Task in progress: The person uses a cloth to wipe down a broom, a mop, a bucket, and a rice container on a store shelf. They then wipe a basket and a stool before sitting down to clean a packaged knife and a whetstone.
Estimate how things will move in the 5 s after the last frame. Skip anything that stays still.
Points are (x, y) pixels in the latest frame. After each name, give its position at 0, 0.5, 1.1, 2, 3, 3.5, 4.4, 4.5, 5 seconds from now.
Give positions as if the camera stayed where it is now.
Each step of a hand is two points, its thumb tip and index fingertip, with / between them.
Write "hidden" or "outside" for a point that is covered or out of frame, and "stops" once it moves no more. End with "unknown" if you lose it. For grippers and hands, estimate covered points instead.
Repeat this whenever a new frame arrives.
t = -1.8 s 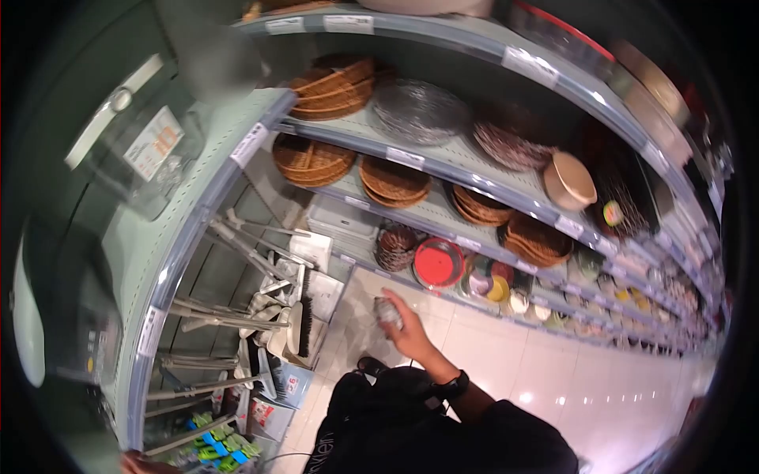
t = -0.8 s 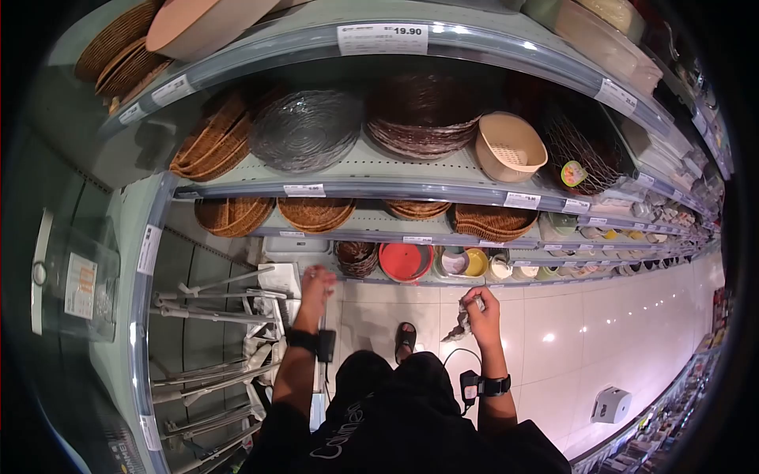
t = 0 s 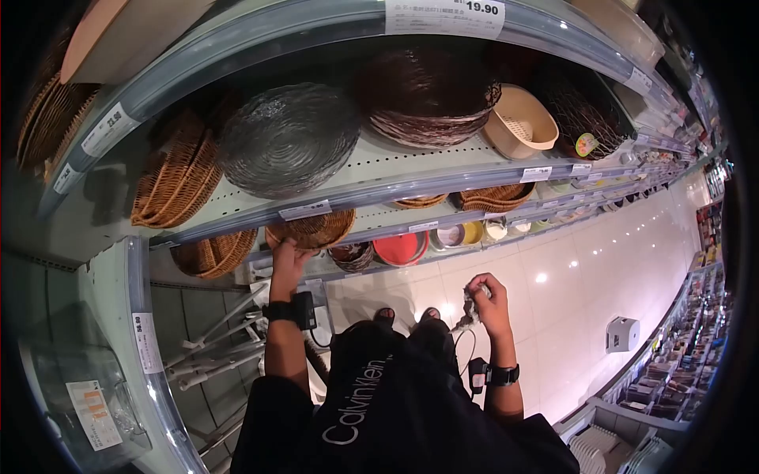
grey-white cleaning cloth: (468, 308) (446, 303) (413, 285) (406, 282) (455, 327) (543, 336) (632, 407) (633, 411) (651, 442)
round wicker basket: (311, 225) (314, 275) (400, 276) (439, 277) (304, 222) (298, 217) hidden hidden hidden
left hand: (292, 241)/(294, 232) (287, 314)/(295, 295) (361, 316)/(349, 259) (391, 318)/(381, 258) (282, 239)/(269, 227) (286, 270)/(277, 268) (587, 325)/(586, 326) (600, 326)/(599, 327) (655, 364)/(654, 365)
right hand: (473, 286)/(473, 289) (449, 289)/(449, 280) (422, 295)/(422, 267) (428, 284)/(426, 274) (464, 342)/(478, 314) (541, 355)/(555, 338) (628, 413)/(635, 408) (630, 416)/(636, 414) (649, 442)/(651, 447)

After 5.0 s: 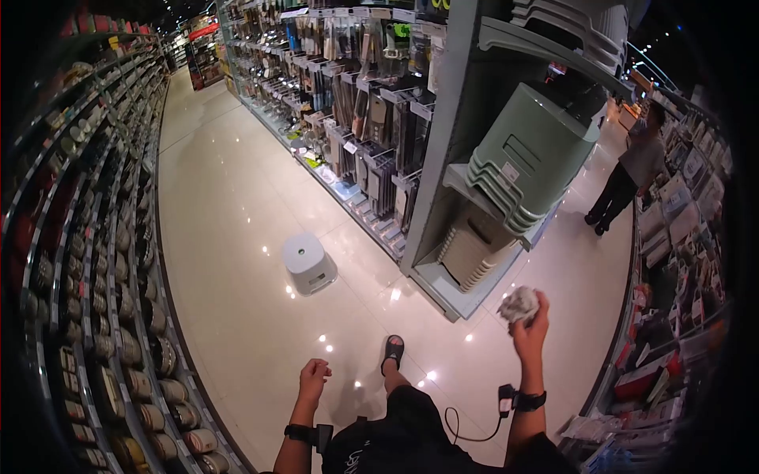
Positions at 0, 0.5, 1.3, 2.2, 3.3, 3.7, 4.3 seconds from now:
grey-white cleaning cloth: (518, 306) (572, 121) (543, 99) (556, 111) (574, 178) (559, 171) (538, 203)
left hand: (322, 365)/(325, 365) (436, 185)/(436, 185) (509, 147)/(503, 115) (507, 147)/(498, 119) (492, 133)/(490, 130) (481, 127)/(479, 130) (496, 131)/(487, 127)
right hand: (520, 319)/(533, 292) (584, 130)/(585, 111) (549, 105)/(549, 101) (562, 111)/(563, 117) (558, 180)/(568, 168) (545, 170)/(569, 159) (532, 201)/(544, 190)

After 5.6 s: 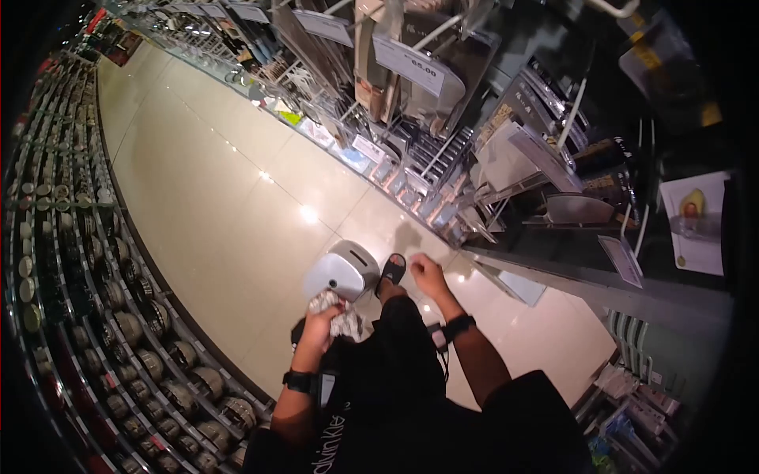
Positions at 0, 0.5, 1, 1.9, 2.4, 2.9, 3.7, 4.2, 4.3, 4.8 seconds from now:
grey-white cleaning cloth: (340, 318) (365, 225) (371, 187) (352, 188) (330, 207) (342, 189) (350, 178) (362, 179) stops
steel cleaver in grey package: (422, 184) (422, 184) (422, 184) (365, 203) (327, 225) (340, 208) (362, 189) (363, 199) stops
left hand: (340, 310)/(337, 304) (364, 221)/(367, 217) (377, 181)/(380, 181) (358, 200)/(363, 189) (341, 214)/(342, 210) (353, 197)/(359, 190) (346, 168)/(354, 160) (370, 180)/(366, 159) (374, 201)/(378, 180) (371, 179)/(371, 163)
right hand: (413, 265)/(410, 259) (427, 198)/(440, 191) (429, 175)/(437, 176) (391, 208)/(395, 209) (326, 277)/(351, 289) (343, 266)/(381, 260) (362, 219)/(368, 217) (359, 226)/(362, 222) stops

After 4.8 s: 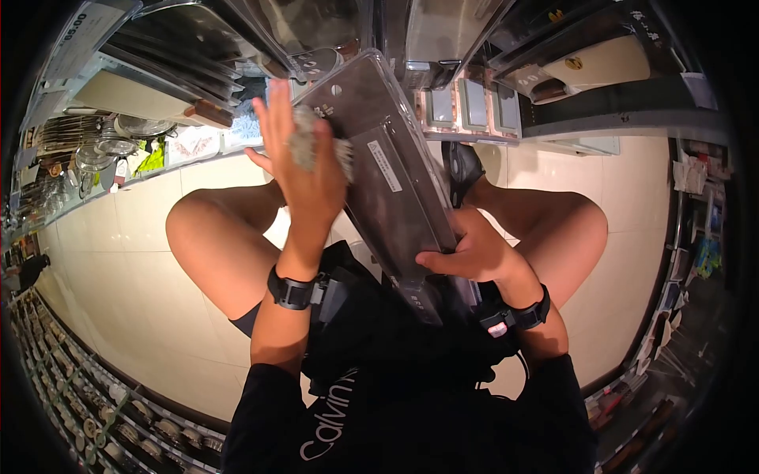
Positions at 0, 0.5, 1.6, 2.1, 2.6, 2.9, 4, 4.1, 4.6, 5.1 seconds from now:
grey-white cleaning cloth: (318, 142) (333, 183) (392, 261) (428, 275) (440, 259) (417, 246) (350, 193) (348, 196) (413, 219) (375, 205)
steel cleaver in grey package: (387, 184) (411, 156) (472, 185) (581, 253) (564, 195) (552, 210) (496, 168) (496, 171) (507, 185) (502, 188)
left hand: (335, 119)/(297, 79) (307, 152)/(368, 130) (407, 272)/(433, 244) (442, 290)/(448, 257) (462, 264)/(456, 245) (428, 239)/(433, 244) (361, 173)/(362, 164) (368, 175)/(371, 167) (427, 227)/(425, 202) (394, 205)/(395, 187)
right hand: (424, 260)/(419, 241) (441, 234)/(444, 197) (492, 198)/(454, 171) (581, 220)/(581, 192) (543, 191)/(499, 191) (584, 193)/(537, 189) (486, 213)/(489, 166) (490, 209)/(492, 169) (520, 184)/(516, 163) (543, 178)/(529, 157)

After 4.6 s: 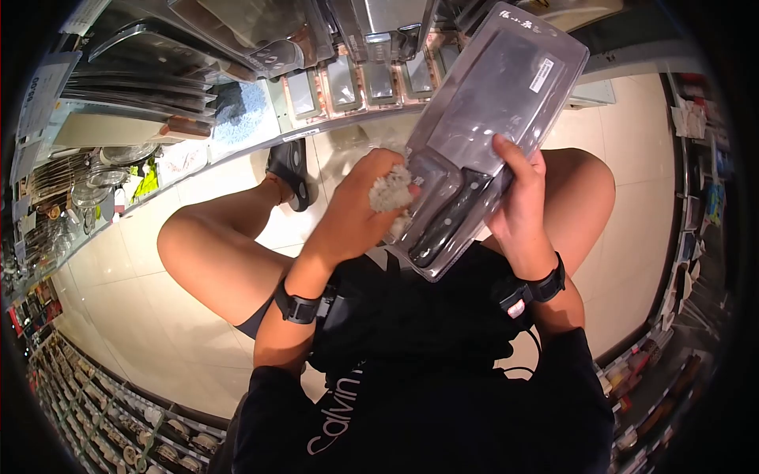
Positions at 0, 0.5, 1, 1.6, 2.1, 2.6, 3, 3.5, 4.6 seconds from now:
grey-white cleaning cloth: (391, 193) (347, 184) (369, 194) (373, 198) (331, 167) (398, 221) (389, 219) (387, 198) (333, 104)
steel cleaver in grey package: (486, 140) (482, 144) (484, 136) (487, 127) (426, 138) (435, 156) (475, 140) (441, 128) (415, 76)
left hand: (408, 199)/(402, 173) (366, 181)/(364, 162) (407, 224)/(393, 177) (408, 221)/(395, 179) (336, 145)/(337, 116) (413, 293)/(448, 228) (412, 290)/(443, 234) (402, 194)/(373, 128) (340, 58)/(361, 71)
right hand: (502, 137)/(495, 116) (526, 127)/(509, 108) (500, 148)/(491, 118) (498, 157)/(491, 121) (442, 190)/(428, 154) (451, 171)/(442, 152) (490, 143)/(484, 126) (460, 165)/(453, 141) (449, 136)/(455, 92)

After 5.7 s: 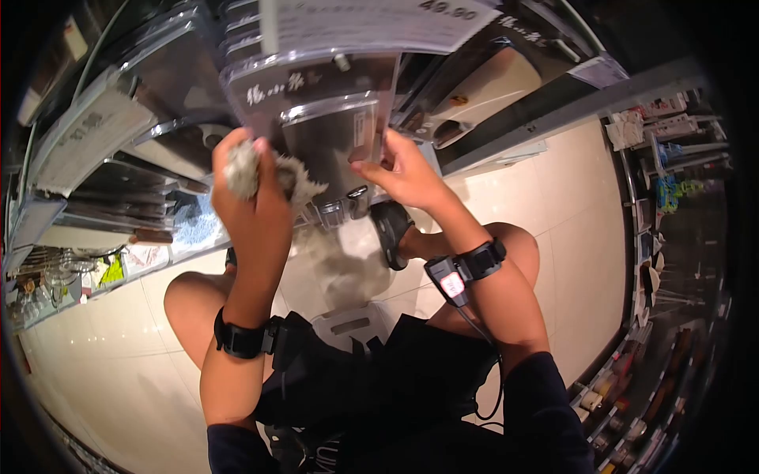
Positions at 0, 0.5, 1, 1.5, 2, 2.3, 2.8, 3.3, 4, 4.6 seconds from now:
grey-white cleaning cloth: (263, 173) (278, 248) (261, 280) (274, 277) (289, 312) (238, 305) (261, 273) (262, 269) (229, 261) (240, 306)
knife in black package: (477, 92) (477, 92) (481, 96) (469, 165) (351, 251) (321, 259) (293, 260) (301, 273) (305, 276) (305, 278)
left hand: (265, 140)/(262, 137) (280, 229)/(274, 210) (258, 256)/(253, 240) (283, 256)/(278, 243) (334, 304)/(321, 261) (245, 274)/(222, 258) (273, 241)/(243, 239) (260, 237)/(232, 232) (284, 244)/(227, 174) (260, 289)/(210, 226)
right hand: (355, 167)/(351, 136) (513, 92)/(544, 89) (538, 92)/(531, 103) (525, 152)/(509, 133) (397, 246)/(386, 216) (362, 308)/(350, 231) (325, 313)/(309, 249) (335, 319)/(307, 257) (336, 327)/(308, 260) (344, 312)/(314, 249)

